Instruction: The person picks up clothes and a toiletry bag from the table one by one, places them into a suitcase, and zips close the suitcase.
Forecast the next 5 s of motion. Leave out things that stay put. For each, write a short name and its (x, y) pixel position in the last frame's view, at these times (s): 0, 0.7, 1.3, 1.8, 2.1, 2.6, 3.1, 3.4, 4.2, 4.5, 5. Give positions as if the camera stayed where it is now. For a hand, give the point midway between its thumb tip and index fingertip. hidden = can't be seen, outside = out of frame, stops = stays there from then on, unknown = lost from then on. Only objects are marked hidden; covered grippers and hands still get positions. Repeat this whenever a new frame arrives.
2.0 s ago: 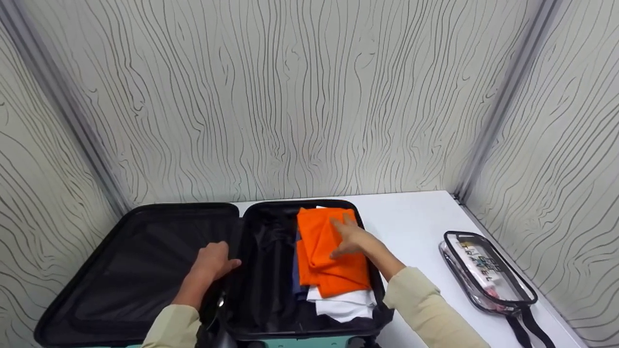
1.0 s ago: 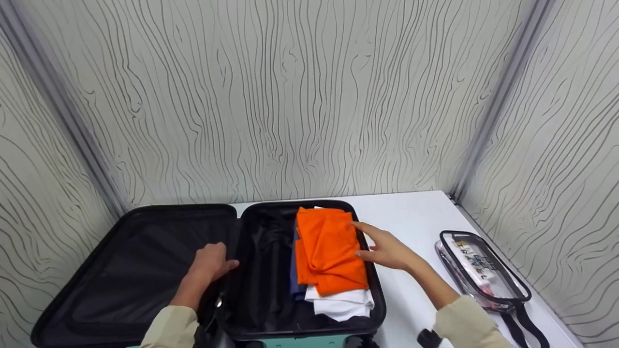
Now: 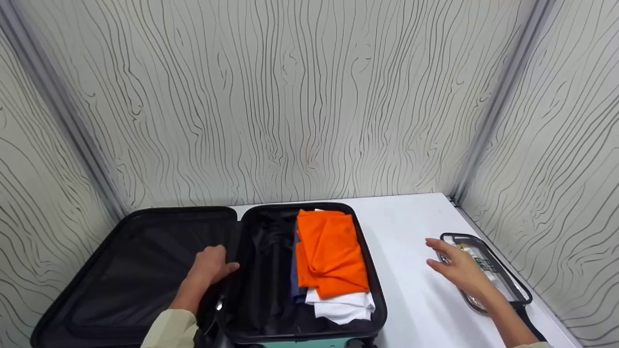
clear toiletry bag with black trim: (487, 271) (487, 271) (487, 271) (482, 273) (480, 272) (476, 270) (475, 266) (473, 264) (460, 252) (453, 248) (441, 245)
right hand: (433, 258) (471, 268) (512, 277) (519, 297) unknown

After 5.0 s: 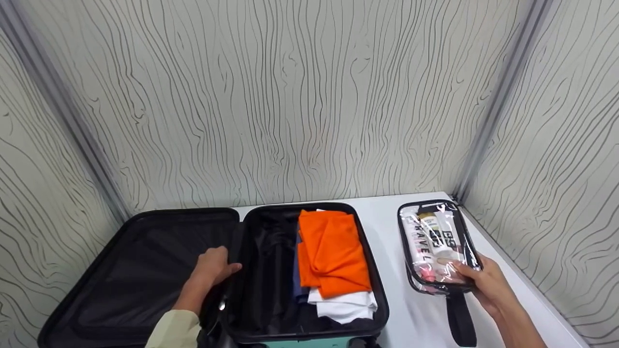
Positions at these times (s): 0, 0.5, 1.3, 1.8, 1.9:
clear toiletry bag with black trim: (438, 246) (427, 243) (401, 237) (379, 234) (376, 235)
right hand: (458, 266) (448, 264) (422, 256) (401, 252) (397, 252)

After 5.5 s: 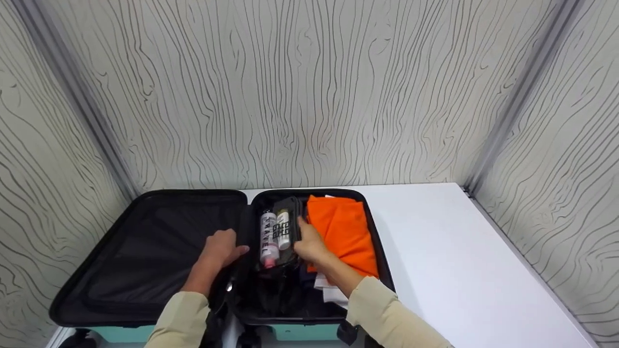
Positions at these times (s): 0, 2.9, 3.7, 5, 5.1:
mint green suitcase: (246, 261) hidden (246, 253) (249, 243) (249, 242)
right hand: (301, 242) (393, 279) stops

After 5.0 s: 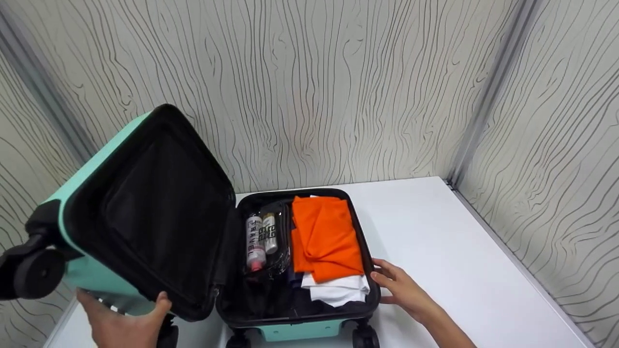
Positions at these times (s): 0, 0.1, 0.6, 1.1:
mint green suitcase: (232, 246) (233, 246) (237, 242) (254, 234)
left hand: (136, 293) (138, 292) (159, 284) (192, 275)

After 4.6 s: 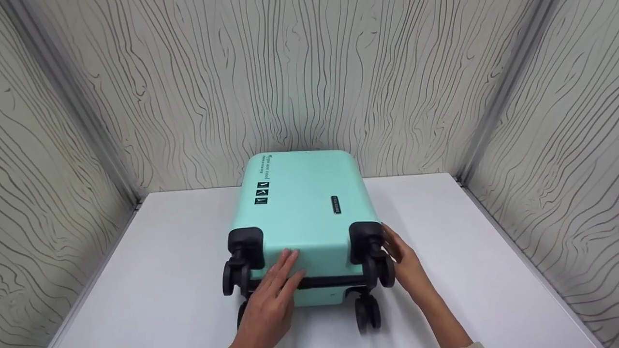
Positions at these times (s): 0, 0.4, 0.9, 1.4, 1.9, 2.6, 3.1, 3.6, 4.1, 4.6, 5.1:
left hand: (304, 287) (232, 293) (239, 268) (240, 275) (248, 285) (252, 306) (265, 306) (292, 309) (310, 318) (335, 317) (359, 316)

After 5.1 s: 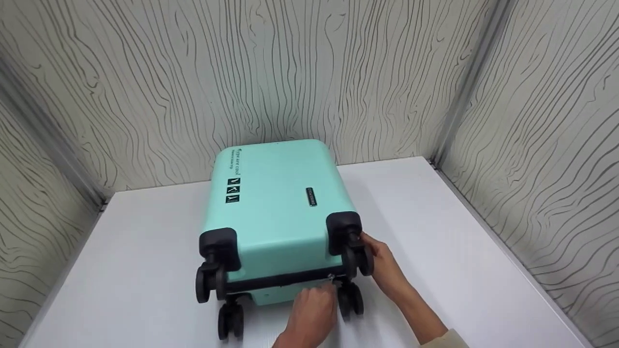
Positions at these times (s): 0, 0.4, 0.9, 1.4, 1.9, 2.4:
left hand: (337, 307) (343, 302) (342, 301) (357, 298) (351, 309) unknown

